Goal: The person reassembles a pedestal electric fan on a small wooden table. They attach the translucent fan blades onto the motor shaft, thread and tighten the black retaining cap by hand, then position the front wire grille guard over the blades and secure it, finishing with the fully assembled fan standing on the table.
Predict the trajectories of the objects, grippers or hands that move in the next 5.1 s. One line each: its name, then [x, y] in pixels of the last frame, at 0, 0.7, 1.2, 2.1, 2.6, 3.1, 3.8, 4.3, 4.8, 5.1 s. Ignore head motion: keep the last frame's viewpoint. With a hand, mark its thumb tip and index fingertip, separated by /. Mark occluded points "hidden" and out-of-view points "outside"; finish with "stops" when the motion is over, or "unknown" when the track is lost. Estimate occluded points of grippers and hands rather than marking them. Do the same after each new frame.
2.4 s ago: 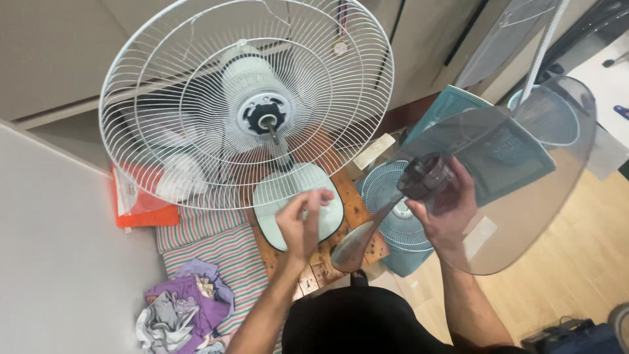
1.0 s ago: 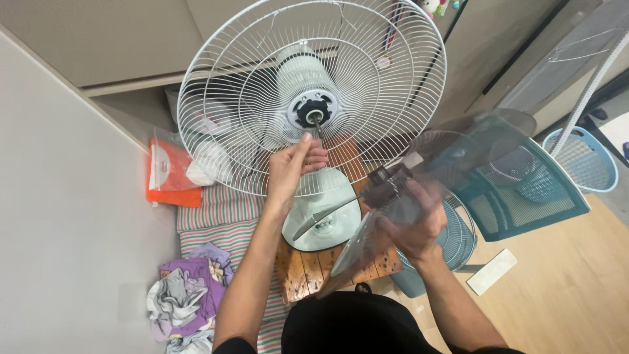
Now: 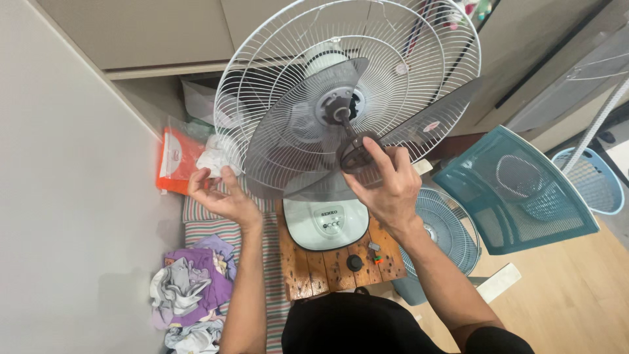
translucent grey fan blade: [360, 154] [386, 172] [397, 173] [383, 164] [382, 158] [382, 159] [382, 158] [371, 141] [370, 136] [367, 142]
white fan body with rear wire grille: [339, 106] [339, 106] [339, 106] [339, 106] [339, 106] [349, 106] [336, 97] [337, 95] [333, 92] [332, 90]
left hand: [223, 168]/[205, 173] [367, 128]/[370, 142] [383, 129]/[390, 135] [309, 169]/[305, 167] [265, 172]/[231, 159] [254, 152]/[242, 140] [230, 130]/[226, 116] [219, 130]/[223, 115] [212, 122]/[217, 106] [215, 119]/[220, 106]
right hand: [347, 167]/[368, 133] [391, 185]/[417, 155] [415, 189]/[445, 159] [408, 181]/[439, 150] [380, 180]/[409, 155] [345, 162]/[367, 141] [314, 152]/[334, 127] [297, 137]/[306, 102] [295, 134]/[302, 97] [294, 126]/[307, 95]

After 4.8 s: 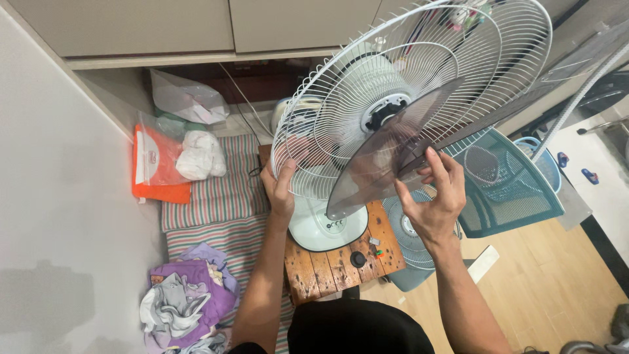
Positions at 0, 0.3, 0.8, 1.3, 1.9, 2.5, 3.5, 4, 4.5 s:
translucent grey fan blade: [415, 155] [409, 161] [410, 150] [409, 148] [397, 132] [403, 131] [338, 140] stops
black retaining cap: [358, 260] [358, 260] [358, 260] [358, 260] [358, 260] [358, 260] [358, 260] [380, 250] [417, 233]
white fan body with rear wire grille: [387, 113] [383, 109] [381, 104] [387, 105] [384, 106] [395, 104] [415, 113] stops
left hand: [290, 162]/[291, 142] [285, 155]/[289, 139] [282, 156]/[282, 135] [284, 166]/[283, 145] [282, 169]/[282, 147] [309, 164]/[287, 144] [459, 213]/[452, 208] [461, 210]/[452, 206] [436, 215]/[429, 214]
right hand: [401, 182]/[430, 148] [392, 169]/[427, 142] [384, 155]/[411, 119] [387, 156]/[421, 118] [380, 143]/[410, 104] [399, 152]/[451, 114] [481, 215]/[483, 214] [469, 223]/[469, 223] [419, 241]/[413, 225]

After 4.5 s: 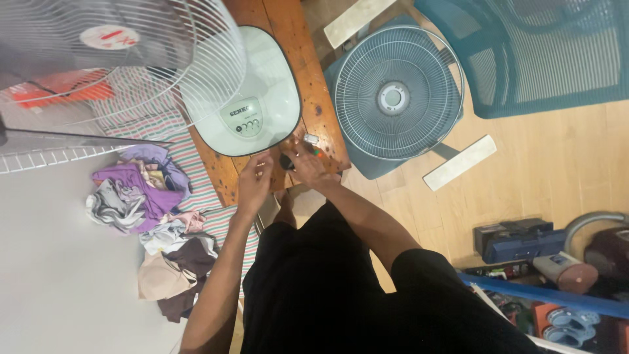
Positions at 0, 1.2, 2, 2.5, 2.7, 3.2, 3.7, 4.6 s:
translucent grey fan blade: [59, 59] [59, 59] outside stops
black retaining cap: [287, 161] [260, 76] [169, 5] outside outside outside stops
left hand: [271, 157]/[271, 149] outside outside outside outside outside outside outside
right hand: [286, 173]/[283, 149] [27, 276]/outside outside outside outside outside outside outside

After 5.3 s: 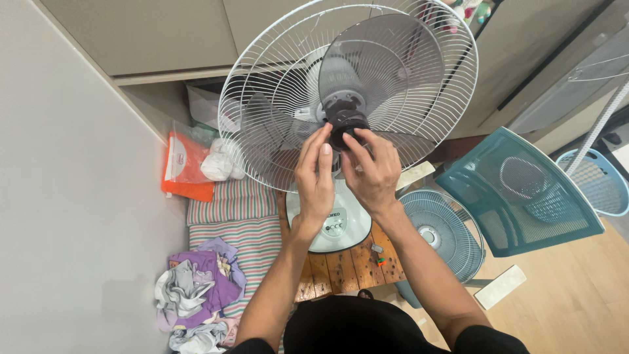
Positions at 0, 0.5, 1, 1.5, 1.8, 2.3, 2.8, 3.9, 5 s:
left hand: [323, 146]/[328, 127] [315, 177]/[327, 173] [329, 185]/[336, 176] [310, 179]/[309, 164] [334, 186]/[349, 183] [347, 192]/[344, 172] [307, 164]/[288, 136] [325, 160]/[309, 139] [338, 132]/[334, 126]

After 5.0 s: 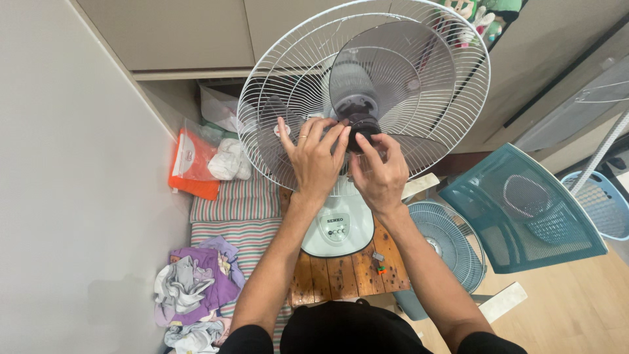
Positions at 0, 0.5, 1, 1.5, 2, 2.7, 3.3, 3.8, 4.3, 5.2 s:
black retaining cap: [364, 138] [363, 139] [362, 138] [361, 138] [361, 138] [361, 138] [371, 153] [377, 154] [368, 151] [356, 142]
left hand: [347, 132]/[343, 127] [347, 132]/[343, 128] [346, 132]/[343, 127] [345, 132]/[341, 127] [344, 132]/[342, 126] [344, 132]/[342, 126] [345, 131]/[341, 127] [345, 134]/[341, 120] [343, 139]/[339, 124] [337, 141]/[337, 125]
right hand: [355, 156]/[361, 135] [357, 154]/[373, 135] [354, 152]/[368, 132] [351, 155]/[371, 141] [359, 155]/[362, 132] [351, 151]/[371, 137] [365, 166]/[385, 150] [386, 167]/[388, 149] [368, 160]/[384, 143] [346, 155]/[362, 140]

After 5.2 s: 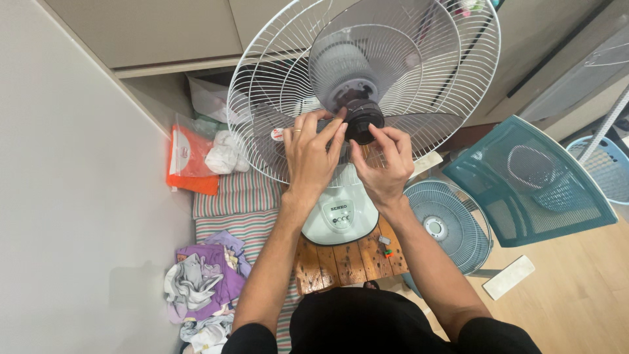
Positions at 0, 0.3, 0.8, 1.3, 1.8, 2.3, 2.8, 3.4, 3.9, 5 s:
translucent grey fan blade: [363, 116] [363, 116] [363, 118] [354, 117] [338, 113] [327, 111] [339, 119] [327, 109] [313, 102] [334, 117]
black retaining cap: [365, 129] [365, 128] [365, 129] [358, 129] [345, 126] [338, 124] [345, 124] [339, 118] [339, 120] [386, 138]
left hand: [345, 129]/[343, 111] [345, 128]/[343, 112] [345, 131]/[343, 115] [338, 133]/[336, 115] [323, 127]/[323, 109] [318, 124]/[314, 108] [265, 188]/[241, 181] [263, 157]/[260, 144] [262, 112]/[247, 96] [332, 125]/[325, 102]
right hand: [355, 143]/[372, 126] [355, 142]/[374, 125] [353, 141]/[374, 127] [346, 140]/[369, 123] [332, 138]/[354, 122] [328, 135]/[347, 120] [335, 132]/[354, 122] [331, 131]/[343, 115] [335, 133]/[336, 119] [394, 145]/[403, 130]

